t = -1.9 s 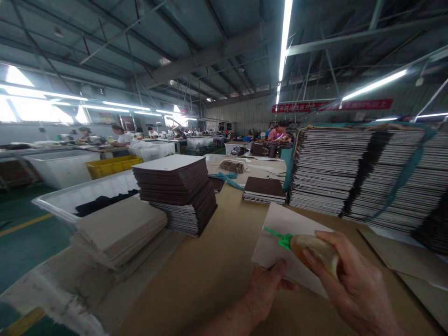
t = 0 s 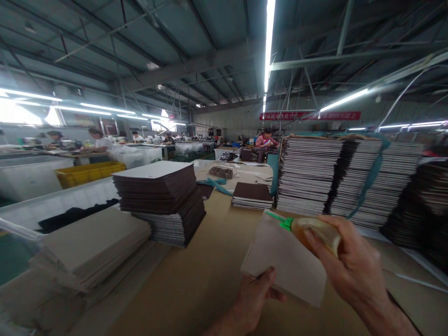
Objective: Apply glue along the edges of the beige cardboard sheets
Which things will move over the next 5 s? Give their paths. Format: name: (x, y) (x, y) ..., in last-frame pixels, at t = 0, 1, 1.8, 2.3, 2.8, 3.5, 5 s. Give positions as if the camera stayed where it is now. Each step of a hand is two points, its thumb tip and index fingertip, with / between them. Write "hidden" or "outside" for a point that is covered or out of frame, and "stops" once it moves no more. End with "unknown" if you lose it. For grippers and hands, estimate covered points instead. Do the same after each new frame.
glue bottle with green nozzle: (314, 232) (324, 238) (343, 248) (358, 256) (370, 263) (380, 272) (392, 286)
left hand: (272, 269)/(276, 265) (277, 271)/(279, 267) (278, 270)/(278, 272) (276, 271)/(276, 266) (277, 270)/(277, 271) (278, 271)/(276, 267) (275, 268)/(270, 259)
right hand: (309, 234)/(316, 223) (322, 240)/(329, 229) (340, 246)/(347, 241) (353, 254)/(362, 251) (362, 260)/(372, 258) (376, 267)/(386, 267) (391, 282)/(397, 280)

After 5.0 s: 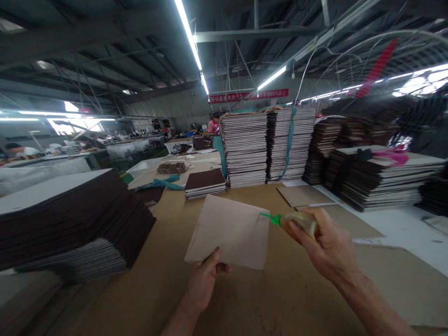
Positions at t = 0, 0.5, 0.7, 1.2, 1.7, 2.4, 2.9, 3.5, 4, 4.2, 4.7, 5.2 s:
glue bottle with green nozzle: (298, 223) (303, 223) (303, 223) (305, 234) (304, 225) (302, 232) (311, 241) (304, 255) (305, 252) (302, 259) (302, 260) (300, 269)
left hand: (222, 249)/(219, 242) (219, 248)/(217, 241) (219, 248)/(217, 243) (217, 247)/(215, 240) (217, 247)/(216, 243) (216, 246)/(215, 242) stops
right hand: (295, 221)/(301, 217) (298, 220)/(304, 215) (301, 223)/(307, 217) (299, 230)/(306, 227) (300, 227)/(308, 220) (299, 230)/(306, 224) (307, 238)/(313, 231) (301, 254)/(305, 243) (300, 253)/(306, 241) (298, 257)/(303, 246) (298, 262)/(303, 249) (296, 269)/(300, 257)

